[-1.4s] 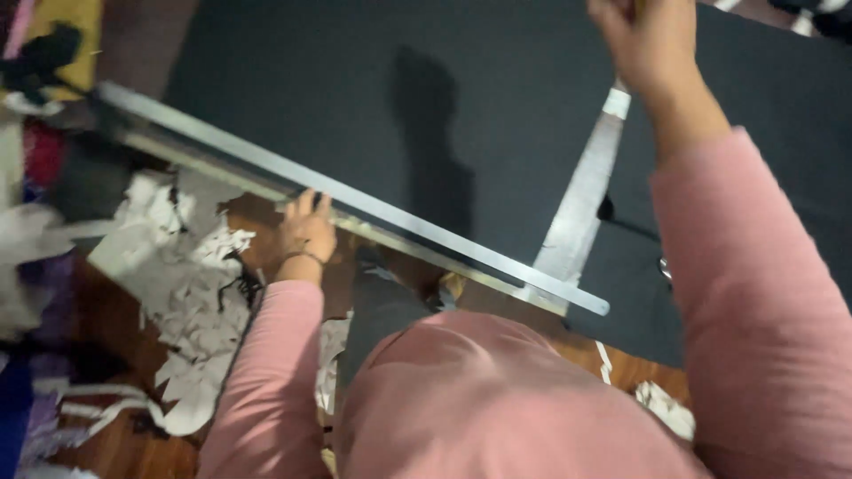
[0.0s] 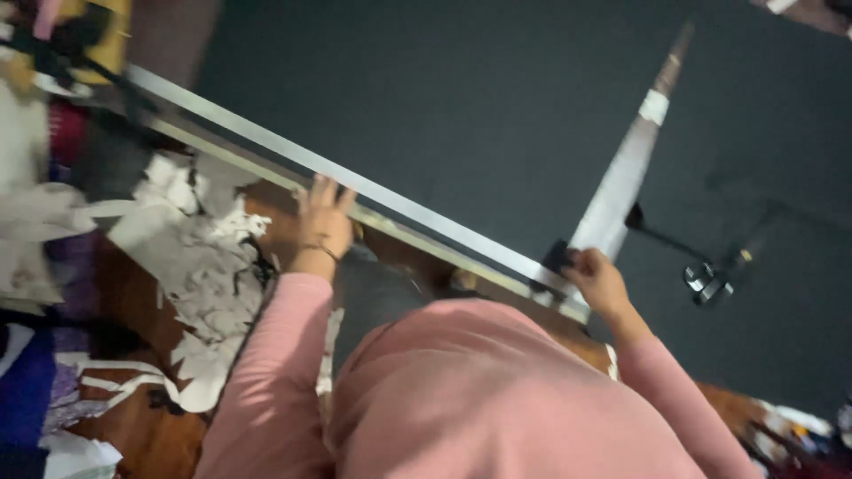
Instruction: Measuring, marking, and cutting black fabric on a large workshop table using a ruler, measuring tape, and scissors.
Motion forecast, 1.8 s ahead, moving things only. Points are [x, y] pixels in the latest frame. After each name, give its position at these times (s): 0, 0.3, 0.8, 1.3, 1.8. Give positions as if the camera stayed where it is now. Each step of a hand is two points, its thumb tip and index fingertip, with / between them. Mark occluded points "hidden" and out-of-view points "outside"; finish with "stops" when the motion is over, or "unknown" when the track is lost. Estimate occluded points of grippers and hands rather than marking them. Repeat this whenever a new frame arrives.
long metal ruler: [362, 185] [384, 195] [343, 176] [328, 165] [334, 166]
small yellow marking chalk: hidden [480, 222] [259, 136] [203, 113] hidden
left hand: [340, 216]/[352, 190] [322, 195]/[338, 177] [157, 122]/[185, 108] [158, 121]/[188, 105] [165, 117]/[193, 107]
right hand: [567, 273]/[573, 261] [473, 232]/[488, 202] [255, 142]/[262, 137] [203, 119]/[201, 112] [187, 110]/[192, 113]

